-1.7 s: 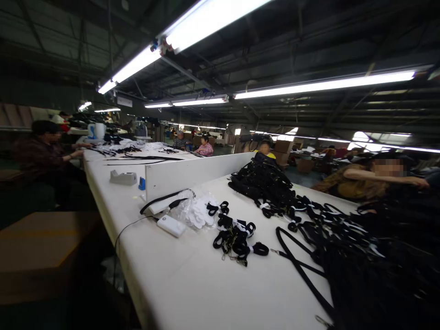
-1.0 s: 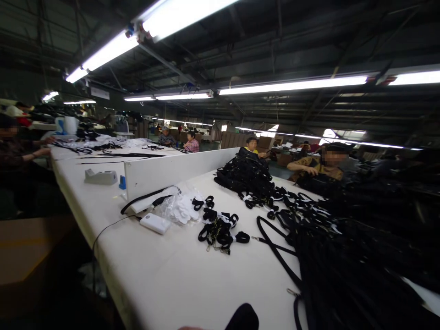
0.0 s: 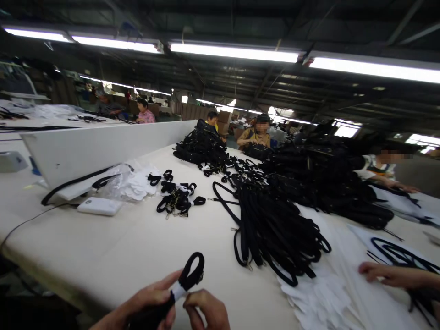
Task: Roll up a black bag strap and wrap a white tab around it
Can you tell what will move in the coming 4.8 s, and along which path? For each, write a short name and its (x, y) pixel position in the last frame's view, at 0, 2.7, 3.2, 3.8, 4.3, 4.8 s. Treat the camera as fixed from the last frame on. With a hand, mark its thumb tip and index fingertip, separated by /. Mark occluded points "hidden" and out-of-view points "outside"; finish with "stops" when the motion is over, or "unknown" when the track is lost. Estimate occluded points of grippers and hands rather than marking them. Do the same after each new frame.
black bag strap with metal clips: (228, 209) (228, 209) (229, 205) (228, 188) (221, 186) (203, 287)
right hand: (193, 302)/(187, 306) (254, 258)/(247, 256) (239, 224)/(235, 216) (238, 190)/(234, 193) (238, 181)/(233, 178) (231, 283)/(221, 274)

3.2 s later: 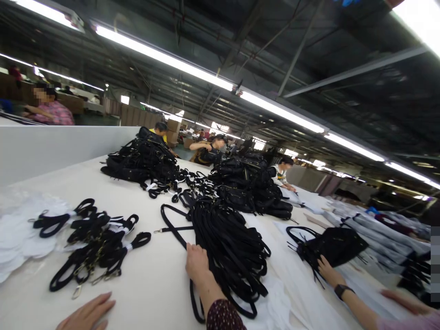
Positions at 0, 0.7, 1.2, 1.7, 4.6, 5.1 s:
black bag strap with metal clips: (179, 237) (177, 220) (164, 242) outside outside outside
right hand: (192, 257)/(186, 247) (189, 220)/(185, 223) (189, 230)/(182, 220) outside outside outside

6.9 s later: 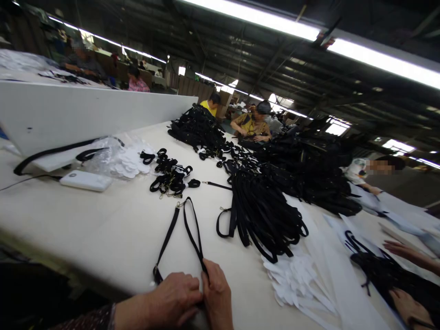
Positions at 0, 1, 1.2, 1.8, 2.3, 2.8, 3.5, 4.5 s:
black bag strap with metal clips: (195, 249) (190, 256) (190, 260) (186, 270) (189, 271) (191, 266) (188, 261) (181, 251)
left hand: (192, 312)/(197, 305) (183, 270)/(191, 270) (185, 269)/(193, 271) (170, 261)/(179, 264) (180, 258)/(183, 262) (180, 254)/(181, 260) (180, 251)/(188, 248) (162, 240)/(169, 231)
right hand: (208, 275)/(203, 262) (200, 269)/(193, 262) (194, 280)/(192, 265) (194, 288)/(195, 277) (214, 292)/(206, 280) (222, 280)/(215, 272) (201, 263)/(198, 258) (198, 265)/(193, 257)

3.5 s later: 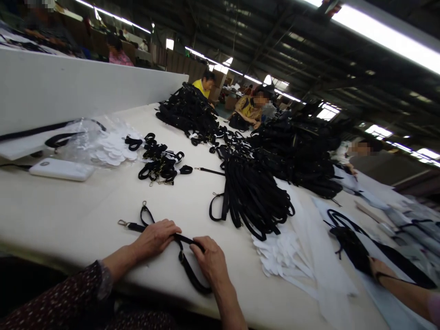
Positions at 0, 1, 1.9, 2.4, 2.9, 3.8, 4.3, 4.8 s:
black bag strap with metal clips: (181, 244) (174, 235) (176, 240) (181, 251) (180, 248) (181, 251) (179, 251) (186, 245)
left hand: (173, 235)/(181, 232) (154, 226)/(161, 217) (156, 239)/(172, 223) (171, 237)/(175, 239) (173, 236)/(176, 238) (170, 238)/(177, 238) (171, 236)/(175, 239) (171, 244)/(177, 245)
right hand: (194, 245)/(191, 240) (192, 247)/(186, 241) (191, 249)/(184, 243) (198, 278)/(199, 251) (200, 278)/(195, 255) (205, 265)/(197, 259) (202, 268)/(195, 261) (196, 269)/(195, 256)

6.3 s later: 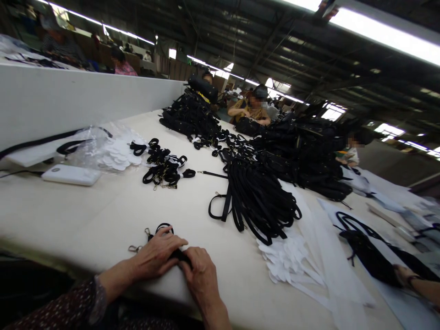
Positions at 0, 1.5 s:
left hand: (175, 257)/(185, 246) (169, 247)/(180, 240)
right hand: (183, 262)/(183, 258) (184, 250)/(179, 240)

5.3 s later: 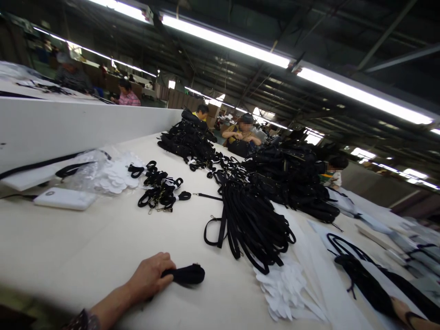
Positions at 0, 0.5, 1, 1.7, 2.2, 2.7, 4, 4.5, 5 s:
black bag strap with metal clips: (180, 274) (181, 274) (178, 276) (189, 287) (196, 294) (189, 288) (174, 285) stops
white tab: hidden hidden outside (198, 325) (195, 306) (194, 319) (181, 285) (181, 287) (180, 289)
left hand: (169, 275)/(174, 274) (169, 275)/(174, 274) (170, 276)/(174, 272) (182, 286)/(188, 250) (184, 293)/(191, 250) (181, 291)/(189, 284) (172, 287)/(180, 270) (172, 290)/(178, 274) (172, 290)/(178, 275)

